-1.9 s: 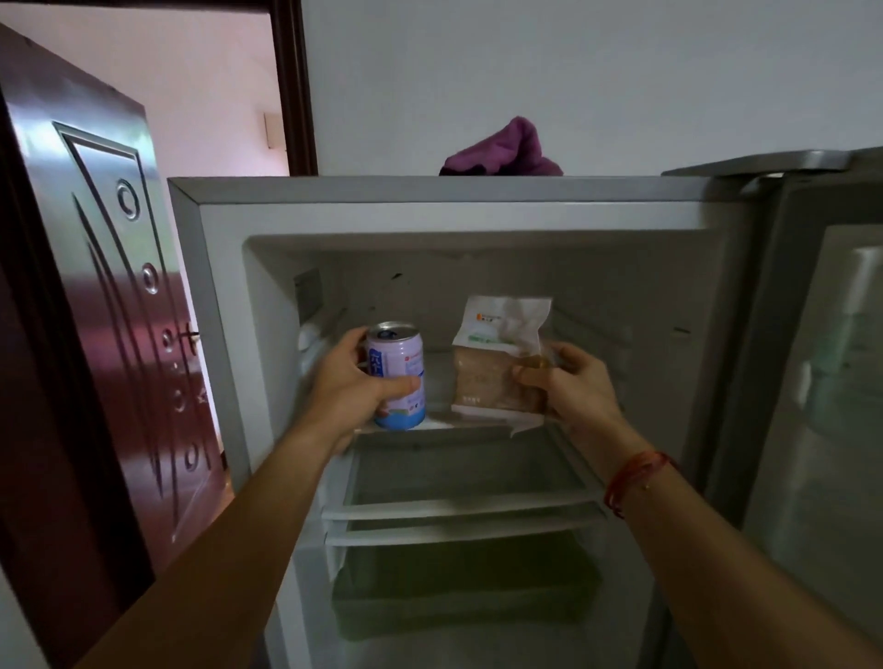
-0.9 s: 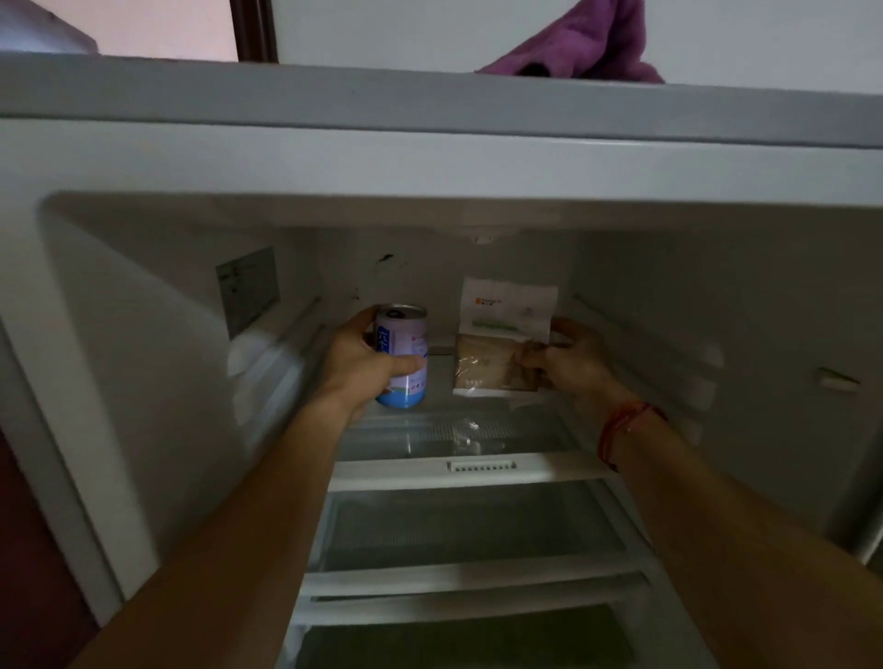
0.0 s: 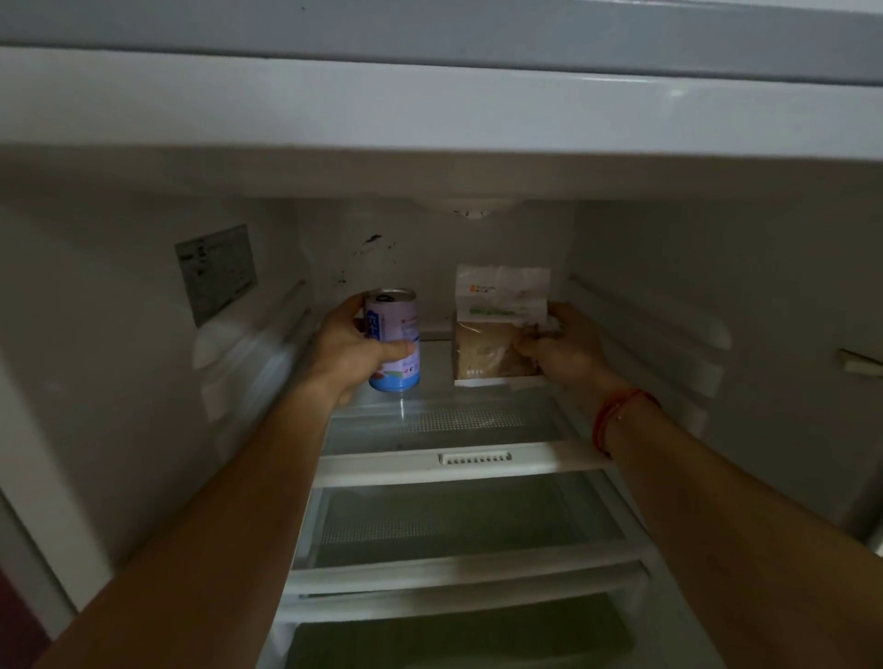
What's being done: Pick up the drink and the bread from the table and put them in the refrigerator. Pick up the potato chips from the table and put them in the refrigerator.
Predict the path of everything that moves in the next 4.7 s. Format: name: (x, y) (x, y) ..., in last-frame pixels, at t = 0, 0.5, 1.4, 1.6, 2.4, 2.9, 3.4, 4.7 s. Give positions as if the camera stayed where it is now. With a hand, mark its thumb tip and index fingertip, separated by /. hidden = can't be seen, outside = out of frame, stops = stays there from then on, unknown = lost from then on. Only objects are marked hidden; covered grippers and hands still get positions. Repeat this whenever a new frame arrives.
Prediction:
left hand: (413, 350)/(392, 306) (413, 348)/(386, 306) (390, 415)/(328, 337) (386, 464)/(326, 363) outside/(264, 530) unknown
right hand: (515, 346)/(522, 312) (511, 345)/(514, 319) (518, 406)/(553, 326) (513, 435)/(549, 343) outside/(605, 504) unknown

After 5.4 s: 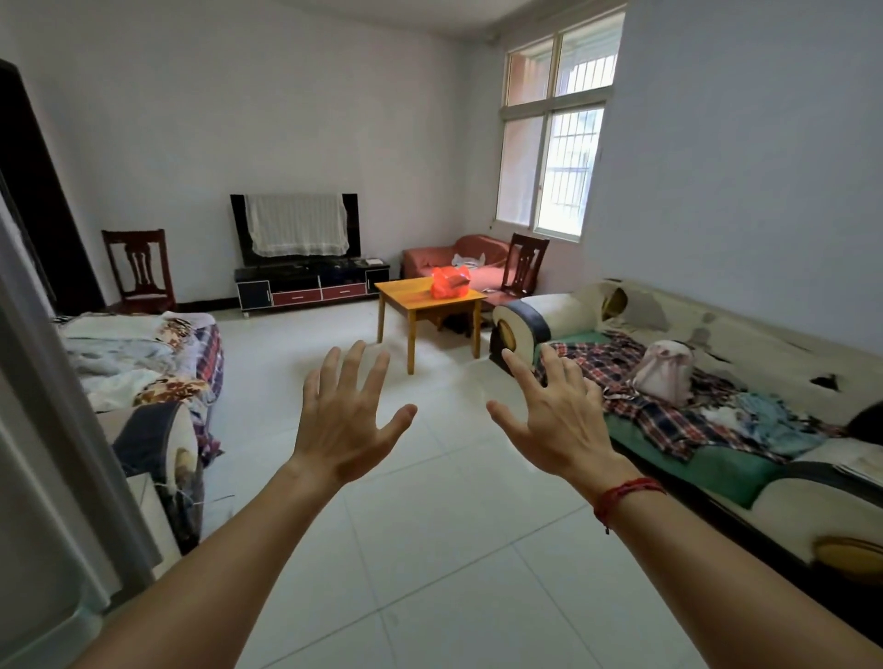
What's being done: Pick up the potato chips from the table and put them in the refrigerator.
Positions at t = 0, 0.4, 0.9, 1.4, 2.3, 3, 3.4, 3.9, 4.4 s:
left hand: (411, 404)/(383, 360) (446, 382)/(418, 344) (453, 341)/(431, 314) (447, 298)/(432, 284) (462, 263)/(450, 256) (451, 252)/(443, 249) (453, 248)/(446, 244) (456, 240)/(449, 239) (448, 247)/(443, 246)
right hand: (493, 397)/(510, 347) (520, 378)/(531, 338) (506, 340)/(514, 310) (487, 301)/(495, 282) (487, 266)/(491, 256) (471, 253)/(475, 246) (470, 250)/(473, 243) (469, 243)/(471, 237) (461, 251)/(463, 246)

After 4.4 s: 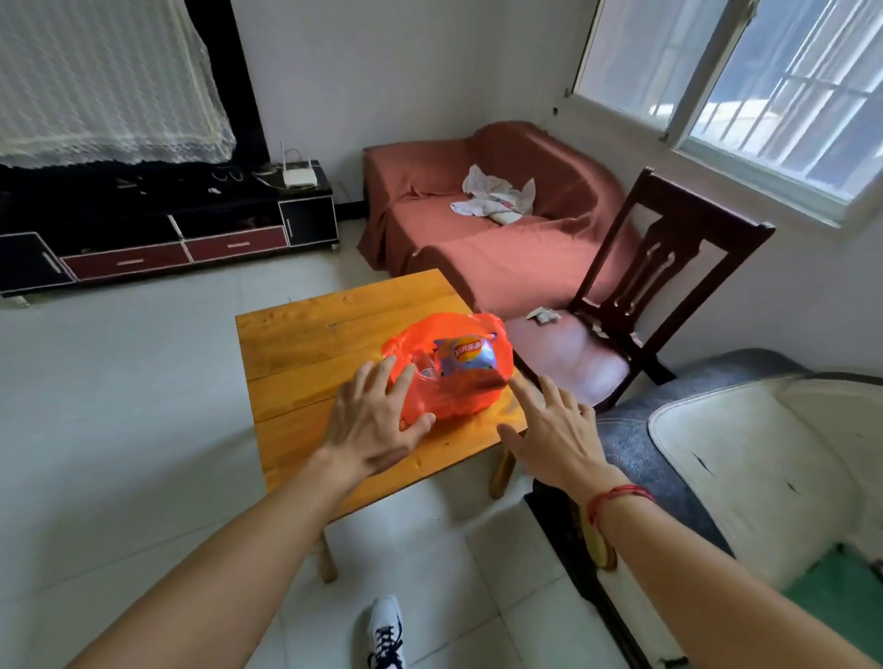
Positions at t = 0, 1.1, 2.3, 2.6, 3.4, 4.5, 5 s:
blue Lay's potato chip bag: (466, 359) (466, 359) (467, 362) (462, 355) (444, 230) (382, 21) (304, 20)
left hand: (432, 415)/(409, 367) (449, 336)/(429, 315) (462, 362)/(447, 361) (455, 356)/(437, 354) (436, 234)/(423, 220) (358, 25)/outside (281, 34)/outside
right hand: (497, 422)/(510, 370) (474, 343)/(484, 318) (471, 358)/(475, 352) (467, 352)/(473, 342) (459, 235)/(459, 220) (403, 21)/(405, 15) (328, 22)/(322, 6)

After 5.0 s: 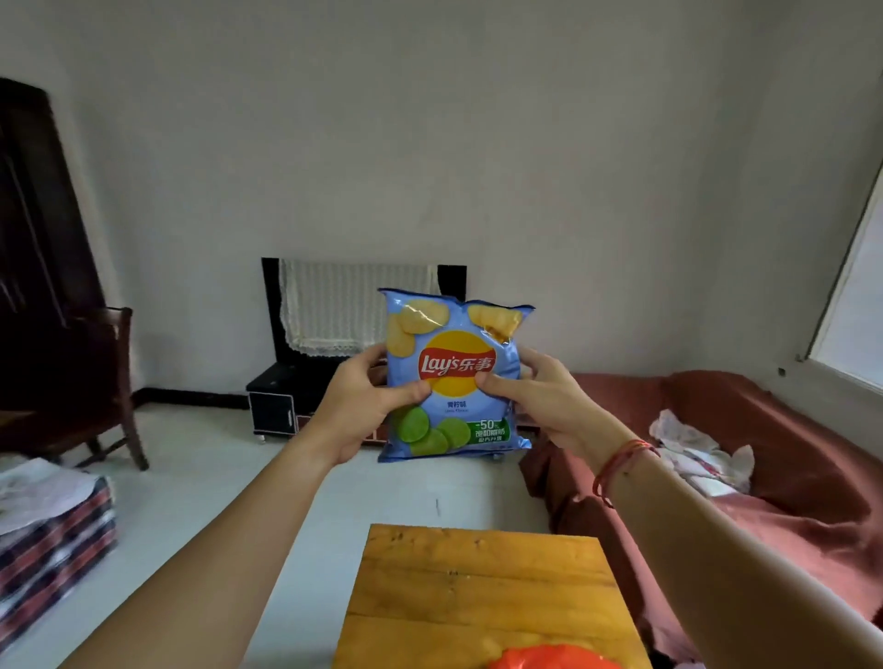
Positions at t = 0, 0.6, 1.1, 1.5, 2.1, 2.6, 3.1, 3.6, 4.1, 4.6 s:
blue Lay's potato chip bag: (454, 375) (61, 490) hidden hidden hidden hidden hidden hidden hidden hidden
left hand: (430, 387)/(419, 352) (5, 537)/outside unknown
right hand: (475, 377)/(477, 359) (115, 493)/(109, 447) outside unknown

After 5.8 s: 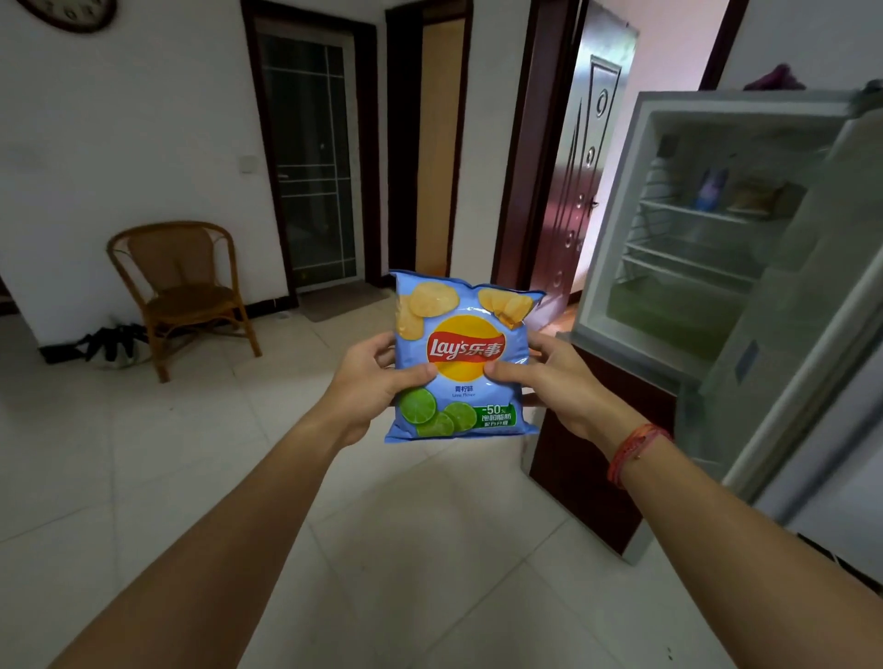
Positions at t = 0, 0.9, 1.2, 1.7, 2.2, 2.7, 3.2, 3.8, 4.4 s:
blue Lay's potato chip bag: (461, 359) (465, 261) (507, 241) (578, 227) (643, 218) (642, 214) (647, 211) (703, 198) (742, 209)
left hand: (437, 366)/(428, 338) (450, 258)/(451, 251) (493, 240)/(495, 233) (567, 233)/(572, 225) (653, 249)/(665, 239) (676, 261)/(694, 252) (685, 251)/(707, 247) (762, 232)/(779, 229) (805, 251)/(818, 237)
right hand: (484, 367)/(486, 341) (473, 262)/(478, 252) (515, 243)/(519, 235) (585, 237)/(594, 231) (665, 253)/(678, 244) (676, 264)/(698, 256) (692, 266)/(727, 264) (767, 243)/(804, 246) (804, 268)/(851, 262)

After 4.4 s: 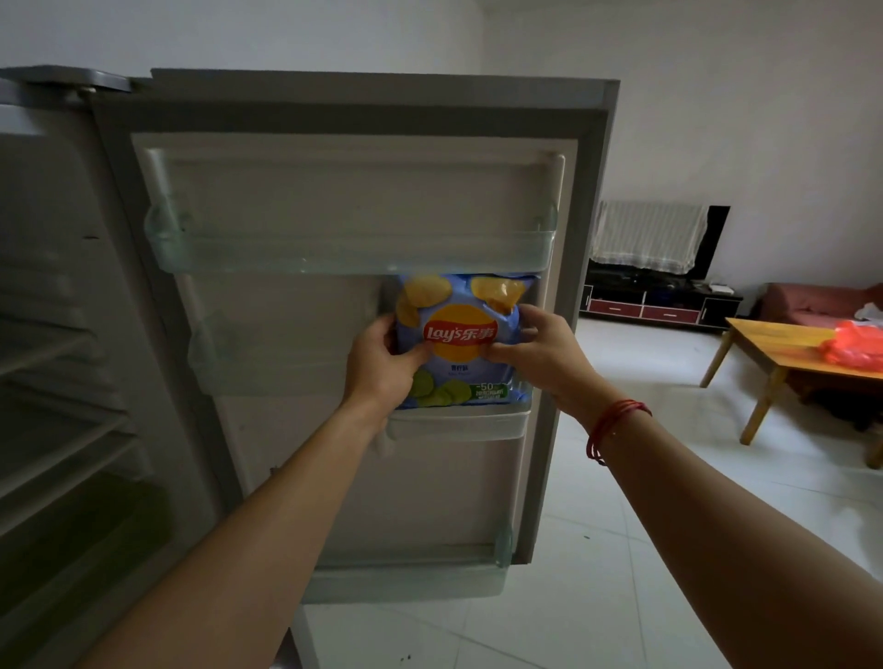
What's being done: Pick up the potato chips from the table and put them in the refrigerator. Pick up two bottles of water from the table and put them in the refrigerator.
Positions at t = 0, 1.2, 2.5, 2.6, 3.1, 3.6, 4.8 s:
blue Lay's potato chip bag: (461, 343) (463, 367) (498, 430) (498, 430) (498, 430) (498, 430) hidden
left hand: (435, 341)/(425, 321) (432, 374)/(417, 345) (626, 487)/(558, 392) (675, 497)/(604, 400) (861, 624)/(785, 507) outside outside
right hand: (483, 354)/(490, 323) (493, 375)/(507, 348) (699, 490)/(737, 401) (761, 507)/(805, 418) outside outside outside

